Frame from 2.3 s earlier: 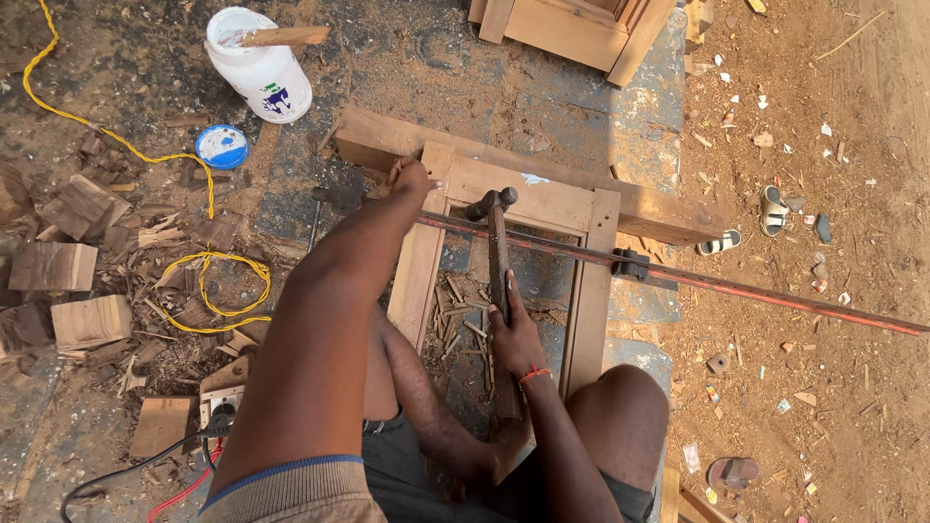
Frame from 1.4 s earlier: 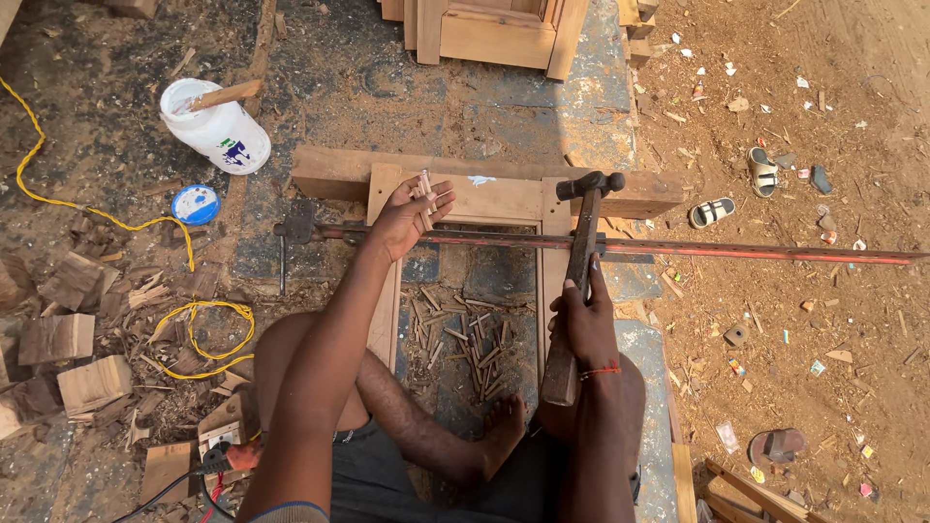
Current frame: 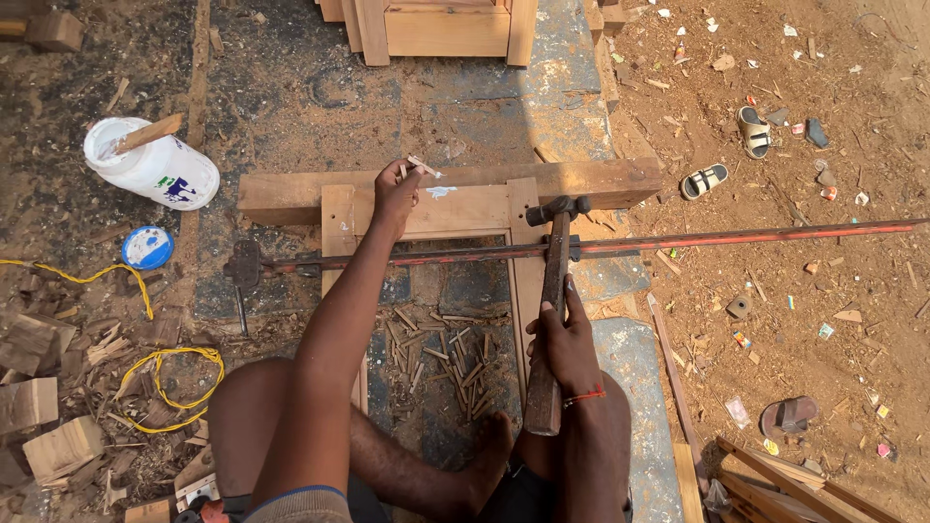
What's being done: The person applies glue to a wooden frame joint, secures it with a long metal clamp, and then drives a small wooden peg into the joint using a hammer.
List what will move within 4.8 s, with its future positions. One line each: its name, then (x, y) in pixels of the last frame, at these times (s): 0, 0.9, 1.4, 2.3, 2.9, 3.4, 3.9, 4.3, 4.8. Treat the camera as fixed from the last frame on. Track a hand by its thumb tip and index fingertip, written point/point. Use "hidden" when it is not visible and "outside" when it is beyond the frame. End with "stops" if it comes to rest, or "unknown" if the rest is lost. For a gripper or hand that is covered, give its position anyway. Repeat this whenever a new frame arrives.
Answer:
ball-peen hammer with wooden handle: (555, 283) (515, 284) (504, 277) (359, 241) (364, 248) (368, 238) (373, 233) (349, 256) (361, 237)
small wooden peg: (423, 166) (331, 213) (331, 214) (340, 210) (337, 208) (339, 203) (324, 213) stops
left hand: (421, 169)/(422, 169) (341, 204)/(328, 214) (349, 206)/(336, 209) (364, 209)/(349, 203) (361, 210)/(350, 203) (358, 210)/(344, 199) (267, 208)/(244, 199) (274, 216)/(258, 208) (279, 213)/(265, 205)
right hand: (546, 305)/(569, 275) (510, 311)/(525, 276) (498, 311)/(519, 273) (375, 296)/(376, 251) (381, 290)/(374, 246) (382, 284)/(383, 240) (388, 279)/(389, 235) (372, 292)/(368, 245) (378, 280)/(380, 235)

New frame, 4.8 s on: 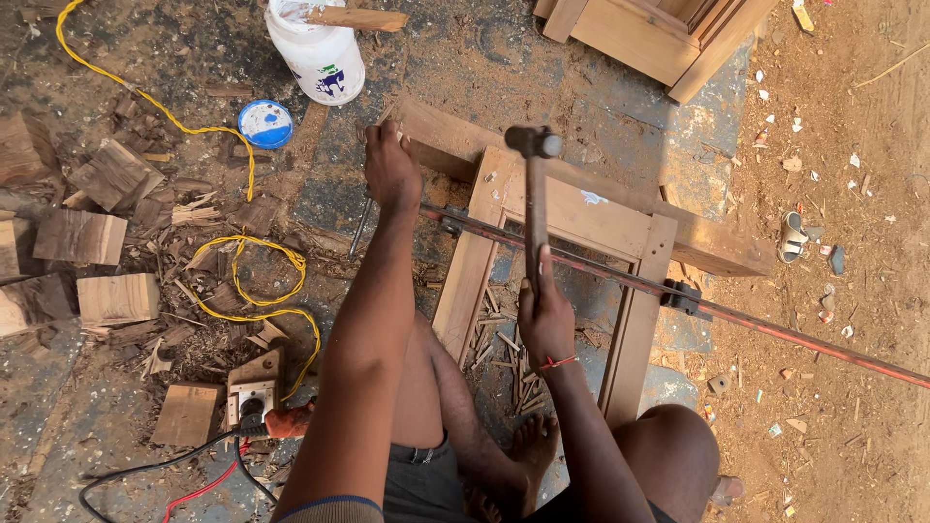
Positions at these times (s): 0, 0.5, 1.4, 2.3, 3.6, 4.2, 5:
ball-peen hammer with wooden handle: (536, 225) (556, 232) (688, 241) (542, 255) (552, 283) (550, 286) (544, 285)
left hand: (408, 140)/(396, 123) (406, 144)/(394, 127) (406, 140)/(391, 122) (407, 139)/(394, 118) (446, 190)/(468, 185) (447, 195)/(464, 187) (458, 192)/(476, 181)
right hand: (532, 274)/(563, 234) (536, 281)/(573, 246) (578, 296)/(610, 280) (538, 300)/(557, 257) (546, 310)/(567, 276) (542, 317)/(564, 285) (540, 316)/(563, 283)

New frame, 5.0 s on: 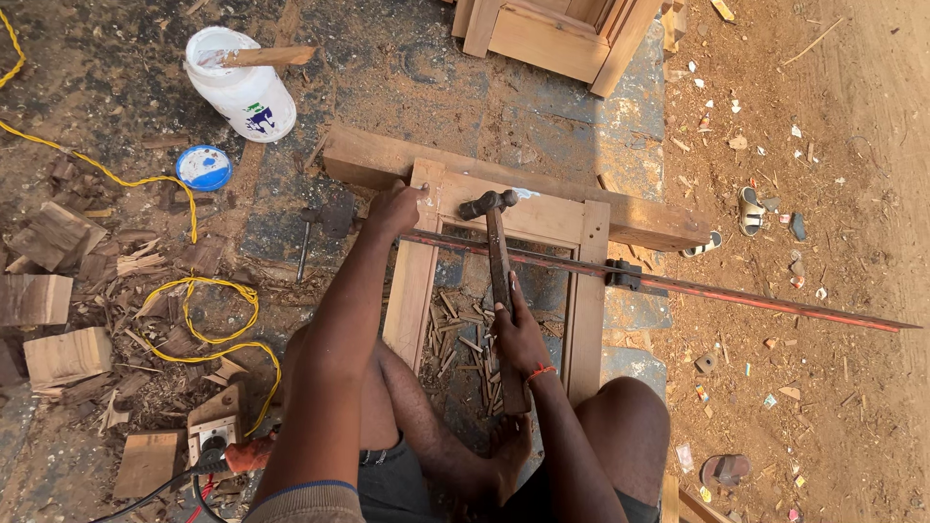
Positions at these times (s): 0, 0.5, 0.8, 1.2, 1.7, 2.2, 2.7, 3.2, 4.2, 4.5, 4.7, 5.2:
ball-peen hammer with wooden handle: (500, 279) (517, 288) (638, 304) (682, 327) (651, 327) (646, 328) (640, 325) (639, 322) (641, 319) (638, 320) (642, 322) (799, 311)
small wooden peg: hidden (427, 183) (459, 206) (482, 197) (503, 196) (524, 196) (530, 201) (586, 224) (590, 222) (591, 223) (593, 225) (581, 227)
left hand: (412, 209)/(428, 197) (430, 187)/(429, 182) (447, 179)/(461, 180) (475, 189)/(477, 193) (505, 193)/(499, 176) (510, 196)/(506, 193) (524, 209)/(523, 200) (580, 221)/(575, 215) (588, 221)/(580, 219) (588, 222)/(579, 223) (589, 224)/(580, 224) (582, 233)/(574, 223)
right hand: (500, 309)/(518, 274) (514, 310)/(525, 280) (623, 333)/(651, 298) (664, 348)/(690, 325) (645, 343)/(660, 315) (642, 340)/(655, 316) (636, 336)/(648, 312) (633, 332)/(642, 310) (636, 334)/(652, 311) (632, 335)/(646, 312) (635, 337)/(650, 312) (715, 376)/(787, 348)

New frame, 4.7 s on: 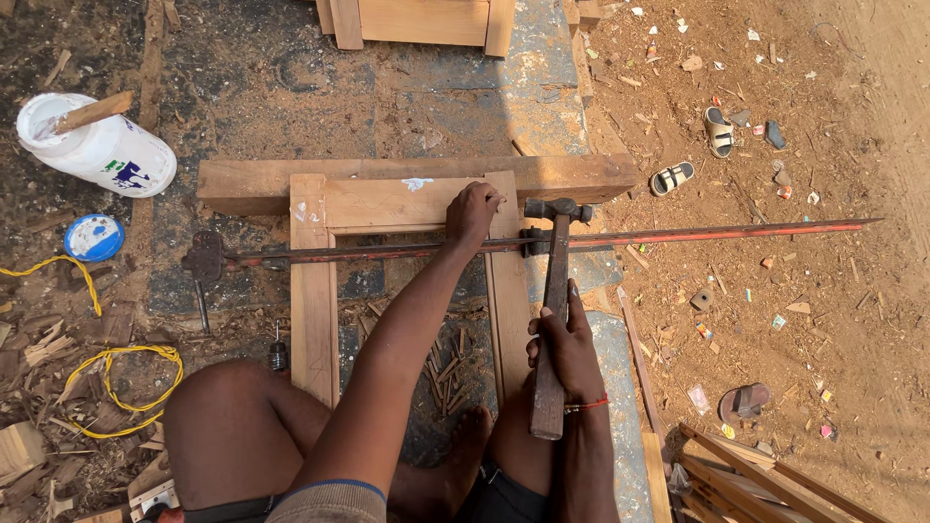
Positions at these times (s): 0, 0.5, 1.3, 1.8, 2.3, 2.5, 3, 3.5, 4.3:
ball-peen hammer with wooden handle: (555, 293) (665, 252) (555, 254) (551, 254) (535, 253) (559, 241) (563, 238) (549, 234) (551, 260)
left hand: (501, 198)/(493, 201) (505, 208)/(495, 200) (508, 210)/(499, 205) (508, 212)/(500, 209) (467, 212)/(454, 189) (433, 204)/(419, 193) (432, 201)/(416, 193) (437, 205)/(424, 197) (440, 208)/(427, 201)
right hand: (546, 313)/(567, 280) (586, 349)/(666, 296) (550, 308)/(566, 266) (548, 304)/(563, 260) (543, 305)/(552, 264) (562, 307)/(582, 265) (564, 300)/(580, 258) (555, 294)/(567, 251) (556, 308)/(568, 267)

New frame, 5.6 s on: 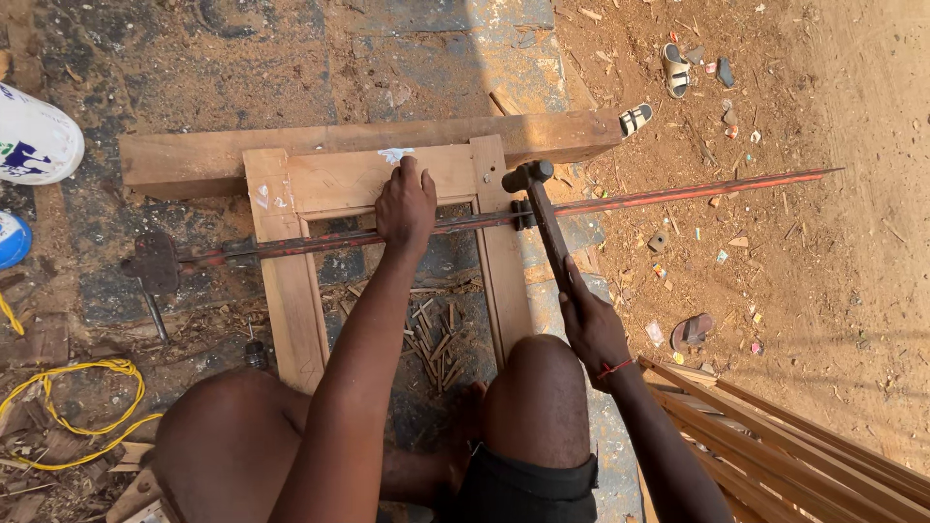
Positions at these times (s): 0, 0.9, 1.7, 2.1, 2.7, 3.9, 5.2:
ball-peen hammer with wooden handle: (555, 247) (592, 275) (578, 289) (580, 287) (576, 288) (570, 292) (654, 279)
small wooden peg: hidden hidden (371, 182) (372, 189) (420, 179) (473, 165) (485, 157)
left hand: (428, 177)/(411, 169) (449, 206)/(468, 174) (366, 157)/(350, 152) (358, 186)/(357, 177) (411, 188)/(412, 179) (466, 157)/(459, 151) (477, 161)/(477, 152)
right hand: (563, 301)/(570, 260) (574, 321)/(605, 284) (569, 328)/(588, 289) (573, 328)/(590, 289) (569, 330)/(590, 289) (564, 325)/(584, 286) (612, 356)/(658, 308)

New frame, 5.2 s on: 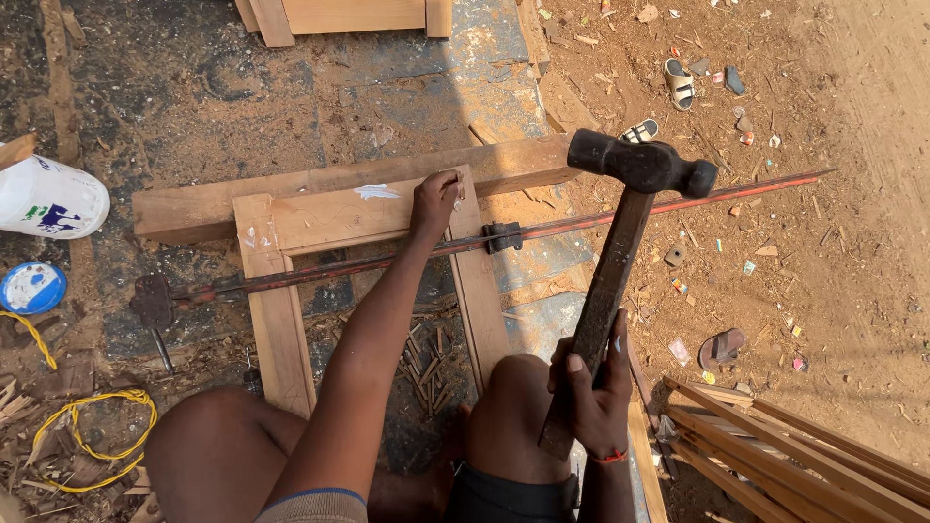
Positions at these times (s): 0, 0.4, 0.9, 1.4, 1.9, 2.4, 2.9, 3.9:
ball-peen hammer with wooden handle: (610, 276) (567, 248) (520, 243) (536, 227) (607, 236) (676, 254) (590, 221) (513, 221)
left hand: (459, 185)/(459, 177) (461, 189)/(459, 182) (463, 194)/(462, 186) (463, 197)/(461, 188) (435, 198)/(429, 183) (372, 247)/(349, 225) (369, 243)/(344, 223) (369, 240)/(345, 220)
right hand: (575, 357)/(620, 305) (553, 318)/(581, 272) (525, 299)/(536, 252) (533, 296)/(552, 249) (565, 315)/(608, 279) (587, 322)/(644, 297) (558, 300)/(595, 263) (521, 281)/(530, 239)

